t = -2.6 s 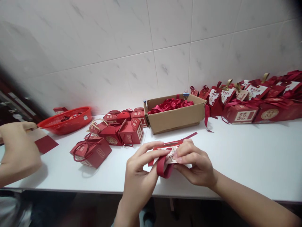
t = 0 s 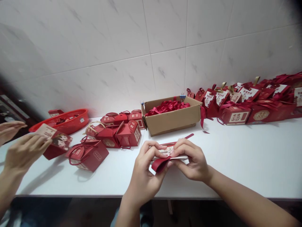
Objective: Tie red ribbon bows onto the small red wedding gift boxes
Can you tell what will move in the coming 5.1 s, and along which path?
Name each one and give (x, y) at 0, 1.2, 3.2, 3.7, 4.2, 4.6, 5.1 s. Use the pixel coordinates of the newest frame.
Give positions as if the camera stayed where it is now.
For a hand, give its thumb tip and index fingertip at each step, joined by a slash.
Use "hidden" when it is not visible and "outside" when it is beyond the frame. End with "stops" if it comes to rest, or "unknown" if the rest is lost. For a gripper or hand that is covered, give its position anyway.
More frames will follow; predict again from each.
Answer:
red gift box with white patterned flap and red loop: (168, 155) (215, 112) (211, 108) stops
cartoon couple gift box with cream flap: (55, 141) (55, 141) hidden (40, 159) (147, 151) (150, 153) (157, 152)
left hand: (169, 163)/(166, 162) (141, 153)/(125, 134) unknown
right hand: (172, 160)/(173, 159) (214, 119)/(222, 118) (210, 128)/(211, 124) (209, 128)/(212, 125) (210, 125)/(213, 123) (169, 114)/(167, 107) (175, 116)/(173, 116)

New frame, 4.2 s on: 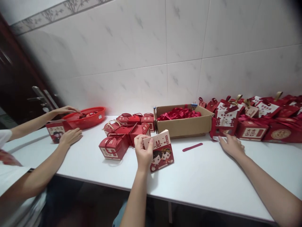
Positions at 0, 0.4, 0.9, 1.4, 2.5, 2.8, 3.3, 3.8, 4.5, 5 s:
cartoon couple gift box with cream flap: (159, 151) (163, 154) (172, 154) (175, 154) (177, 157) stops
cardboard box of red ribbons: (183, 122) (183, 122) (183, 125) (186, 125) stops
gold handle strip: hidden hidden hidden hidden hidden hidden hidden hidden (182, 104) (189, 114)
left hand: (152, 139)/(150, 140) (161, 146)/(158, 143) (168, 152)/(166, 153) (169, 153)/(170, 155) (171, 156)/(169, 162) (169, 157)/(169, 162) (170, 156)/(168, 163) (170, 156)/(169, 163) (170, 157)/(170, 163) (171, 159)/(169, 163)
right hand: (221, 137)/(225, 135) (181, 120)/(179, 114) (187, 123)/(184, 123) (187, 134)/(187, 134) (197, 127)/(206, 135) (206, 117)/(201, 115) (180, 120)/(178, 118) (183, 129)/(172, 121) (192, 110)/(188, 103) (198, 112)/(195, 111)

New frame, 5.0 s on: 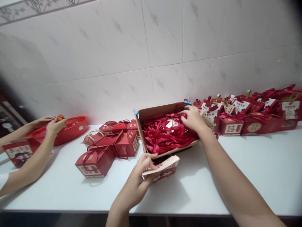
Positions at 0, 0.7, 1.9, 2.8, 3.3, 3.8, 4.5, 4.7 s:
cartoon couple gift box with cream flap: (164, 170) (164, 170) (157, 169) (160, 169) (153, 165) (154, 165) (156, 169) (158, 171)
gold handle strip: (175, 117) (171, 120) (171, 131) (181, 166) (195, 182) (195, 190) (188, 161) (174, 163)
left hand: (157, 171)/(155, 175) (156, 169)/(156, 176) (153, 157)/(148, 164) (156, 159)/(154, 166) (159, 173)/(159, 159) (158, 174)/(162, 176) (151, 160)/(141, 145) (151, 161)/(153, 158)
right hand: (182, 115)/(180, 114) (173, 125)/(173, 126) (161, 143)/(162, 141) (170, 159)/(169, 159) (171, 177)/(172, 176) (167, 178)/(168, 177) (167, 158)/(168, 156) (160, 163)/(160, 162)

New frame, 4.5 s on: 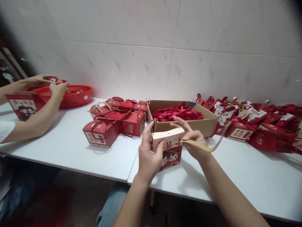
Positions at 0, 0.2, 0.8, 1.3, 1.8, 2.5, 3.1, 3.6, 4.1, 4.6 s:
cartoon couple gift box with cream flap: (169, 150) (169, 152) (169, 155) stops
gold handle strip: (209, 149) (189, 148) (177, 140) (173, 142) (154, 153) (157, 143) (152, 141) (158, 147) (161, 153) (160, 151)
left hand: (164, 141)/(155, 124) (163, 141)/(165, 140) (163, 141)/(164, 141) (164, 142)/(165, 142) (164, 141)/(164, 141) (164, 142)/(165, 141) (155, 142)/(136, 130) (159, 148)/(161, 144) (170, 150)/(171, 149) (167, 150)/(170, 150)
right hand: (183, 142)/(186, 140) (173, 146)/(174, 144) (171, 143)/(170, 143) (171, 143)/(174, 139) (170, 144)/(173, 139) (172, 141)/(172, 142) (172, 146)/(180, 145) (169, 154)/(177, 153) stops

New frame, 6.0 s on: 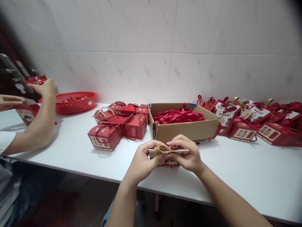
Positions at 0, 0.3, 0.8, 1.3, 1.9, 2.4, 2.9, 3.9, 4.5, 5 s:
cartoon couple gift box with cream flap: (169, 158) (169, 158) (169, 157) (168, 157) (223, 154) outside (300, 139) stops
cardboard box of red ribbons: (182, 123) (182, 123) (182, 123) (182, 123) (182, 123) (182, 123) (182, 123) (186, 122) stops
gold handle strip: (162, 149) (160, 151) (160, 151) (161, 148) (229, 135) (296, 125) (291, 123) stops
left hand: (170, 156)/(168, 150) (172, 158)/(166, 154) (173, 158)/(166, 155) (171, 153)/(165, 151) (169, 144)/(158, 128) (170, 144)/(160, 129) (155, 138)/(144, 129) (165, 148)/(162, 132) (123, 135)/(90, 132) (106, 136)/(90, 132)
right hand: (169, 154)/(168, 147) (169, 155)/(166, 149) (168, 155)/(168, 151) (169, 150)/(172, 152) (222, 141)/(225, 141) (264, 148)/outside (279, 153)/(299, 147) (194, 130)/(191, 130) (194, 132)/(193, 135) (201, 127)/(200, 127)

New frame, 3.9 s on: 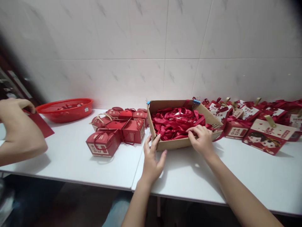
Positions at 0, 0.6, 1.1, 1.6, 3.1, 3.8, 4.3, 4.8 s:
small red gift box with cord handles: (103, 143) (104, 142) (101, 144) (172, 152) (171, 159) (170, 159) (175, 163) (175, 156)
red satin ribbon: hidden (192, 131) (195, 127) (202, 180) (197, 154) (196, 150) (184, 156) (194, 182)
left hand: (163, 151)/(160, 136) (122, 140)/(89, 140) (106, 143)/(89, 140) (172, 167)/(157, 139) (162, 152)/(159, 142) (162, 156)/(165, 152) (172, 153)/(178, 148) (185, 167)/(183, 174)
right hand: (190, 132)/(188, 132) (190, 134)/(189, 136) (196, 129)/(195, 129) (212, 177)/(207, 176) (182, 140)/(183, 142) (193, 132)/(191, 132) (204, 171)/(187, 164) (215, 181)/(191, 172)

